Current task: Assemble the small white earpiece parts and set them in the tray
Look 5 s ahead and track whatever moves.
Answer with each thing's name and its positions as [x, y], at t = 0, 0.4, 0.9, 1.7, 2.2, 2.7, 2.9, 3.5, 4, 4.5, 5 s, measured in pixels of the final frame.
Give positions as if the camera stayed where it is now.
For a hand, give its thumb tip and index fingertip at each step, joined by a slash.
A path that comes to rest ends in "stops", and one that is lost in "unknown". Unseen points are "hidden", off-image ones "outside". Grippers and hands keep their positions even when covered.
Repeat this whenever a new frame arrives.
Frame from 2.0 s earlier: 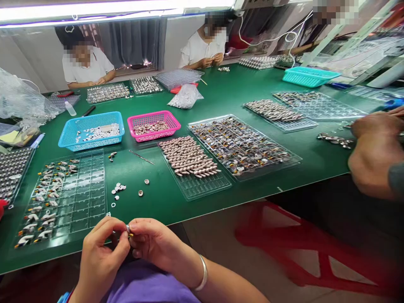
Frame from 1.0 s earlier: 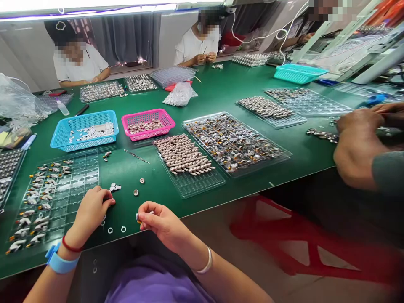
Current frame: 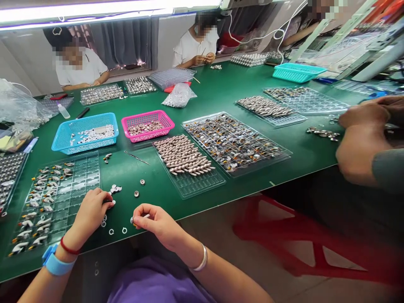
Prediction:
left hand: [112, 201]/[112, 203] [117, 202]/[117, 204] [117, 200]/[115, 203] [110, 189]/[112, 189] [118, 187]/[117, 187] [114, 190]/[115, 187] [118, 187]/[117, 187] [123, 186]/[123, 183] [124, 183]/[120, 182] [126, 186]/[122, 187] [116, 191]/[113, 194]
right hand: [132, 220]/[137, 223] [133, 219]/[138, 222] [134, 217]/[140, 220] [136, 216]/[140, 219] stops

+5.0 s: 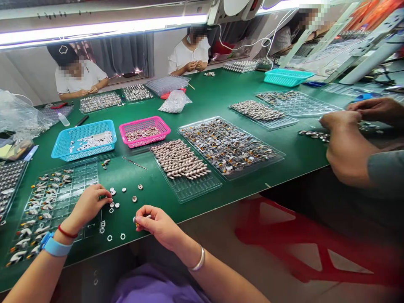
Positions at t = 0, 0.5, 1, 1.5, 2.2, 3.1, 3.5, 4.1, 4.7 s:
white earpiece with orange flex tab: [135, 220] [132, 221] [128, 223] [125, 234] [132, 240] [132, 242] [131, 244] [133, 243] [134, 238]
small round white adhesive pad: hidden [114, 194] [121, 205] [120, 220] [130, 240] [130, 242] [129, 244] [131, 242] [131, 237]
left hand: [115, 197]/[112, 200] [113, 199]/[115, 200] [123, 204]/[122, 198] [122, 225]/[117, 214] [133, 250]/[133, 242] [128, 250]/[130, 242] [128, 256]/[116, 244] [132, 246]/[115, 236] [133, 239]/[121, 234]
right hand: [135, 220]/[140, 221] [131, 221]/[136, 223] [131, 225]/[132, 227] [130, 237]/[128, 239] [133, 240]/[138, 241] [133, 245]/[138, 245] [131, 247]/[133, 244] [136, 248]/[132, 245] [136, 243]/[137, 242]

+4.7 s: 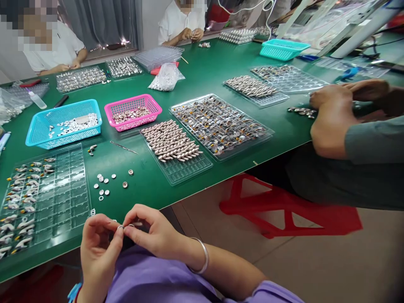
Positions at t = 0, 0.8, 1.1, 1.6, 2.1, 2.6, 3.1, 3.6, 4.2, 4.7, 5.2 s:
white earpiece with orange flex tab: [122, 227] [138, 203] [134, 205] [131, 212] [131, 214] [131, 215] [133, 221] [134, 223] [127, 224] [132, 232] [136, 233]
small round white adhesive pad: [120, 226] [129, 198] [126, 209] [126, 213] [126, 217] hidden hidden hidden hidden hidden hidden
left hand: [121, 228]/[109, 225] [129, 198]/[130, 195] [129, 215]/[126, 205] [129, 219]/[126, 212] [126, 221]/[126, 215] [124, 224]/[125, 220] [123, 231]/[129, 232] [126, 231]/[132, 226] [127, 230]/[126, 222] [134, 235]/[134, 226] [138, 235]/[135, 227]
right hand: [125, 232]/[126, 230] [136, 205]/[139, 204] [132, 208]/[136, 208] [130, 214]/[132, 215] [131, 216]/[132, 219] [129, 219]/[131, 220] [125, 235]/[130, 227] [126, 233]/[129, 229] [126, 228]/[127, 228] [135, 234]/[128, 229] [137, 239]/[130, 236]

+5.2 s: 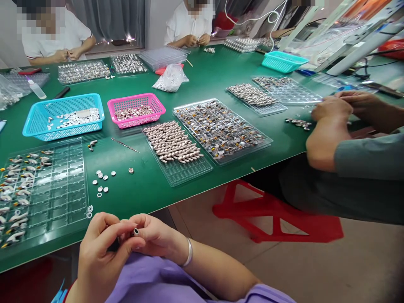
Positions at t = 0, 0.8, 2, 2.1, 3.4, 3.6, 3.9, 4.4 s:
white earpiece with orange flex tab: [135, 231] [134, 228] [132, 232] [132, 233] [133, 231] [129, 231] [129, 228] [128, 225]
left hand: [137, 234]/[135, 226] [120, 234]/[131, 232] [121, 238]/[130, 237] [120, 238]/[131, 239] [122, 237]/[131, 226] [119, 234]/[132, 228] [122, 231]/[133, 229] [122, 225]/[122, 209]
right hand: [137, 238]/[129, 235] [137, 232]/[135, 224] [135, 237]/[134, 228] [134, 237]/[133, 228] [133, 239]/[134, 223] [133, 240]/[133, 223] [132, 238]/[131, 221] [136, 232]/[128, 224]

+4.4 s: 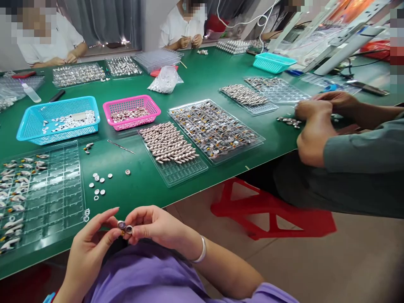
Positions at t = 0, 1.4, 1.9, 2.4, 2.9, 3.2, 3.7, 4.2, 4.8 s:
white earpiece with orange flex tab: [126, 228] [127, 230] [131, 232] [128, 228] [126, 234] stops
left hand: [119, 229]/[119, 212] [124, 234]/[124, 234] [128, 234]/[130, 231] [127, 234]/[124, 238] [129, 237]/[122, 240] [131, 237]/[123, 237] [128, 236]/[122, 232] [122, 241]/[122, 234] [125, 242]/[123, 234]
right hand: [133, 234]/[125, 227] [130, 247]/[130, 229] [130, 248]/[130, 231] [130, 243]/[133, 227] [128, 248]/[130, 233] [127, 250]/[128, 235] [130, 253]/[128, 236] [128, 242]/[126, 236] [129, 238]/[126, 235]

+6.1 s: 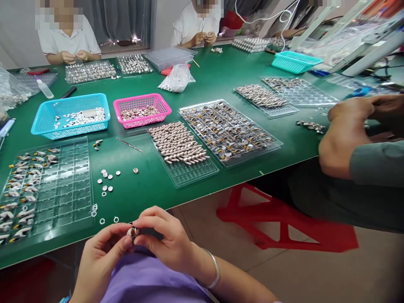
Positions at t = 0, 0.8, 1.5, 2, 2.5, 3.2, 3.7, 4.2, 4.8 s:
white earpiece with orange flex tab: [133, 232] [133, 231] [135, 234] [137, 237] [136, 241] [135, 238] [136, 239] [135, 241] [133, 242]
left hand: [133, 238]/[131, 230] [133, 236]/[130, 230] [134, 240]/[132, 238] [137, 241]/[135, 252] [134, 243]/[135, 274] [137, 240]/[140, 267] [136, 245]/[144, 263] [134, 244]/[141, 270] [133, 248]/[141, 269]
right hand: [138, 242]/[132, 227] [141, 234]/[130, 226] [140, 237]/[132, 231] [142, 240]/[135, 238] [138, 251]/[134, 240] [137, 247]/[141, 235] [137, 247]/[141, 239] [137, 251]/[142, 242] [136, 253]/[132, 244]

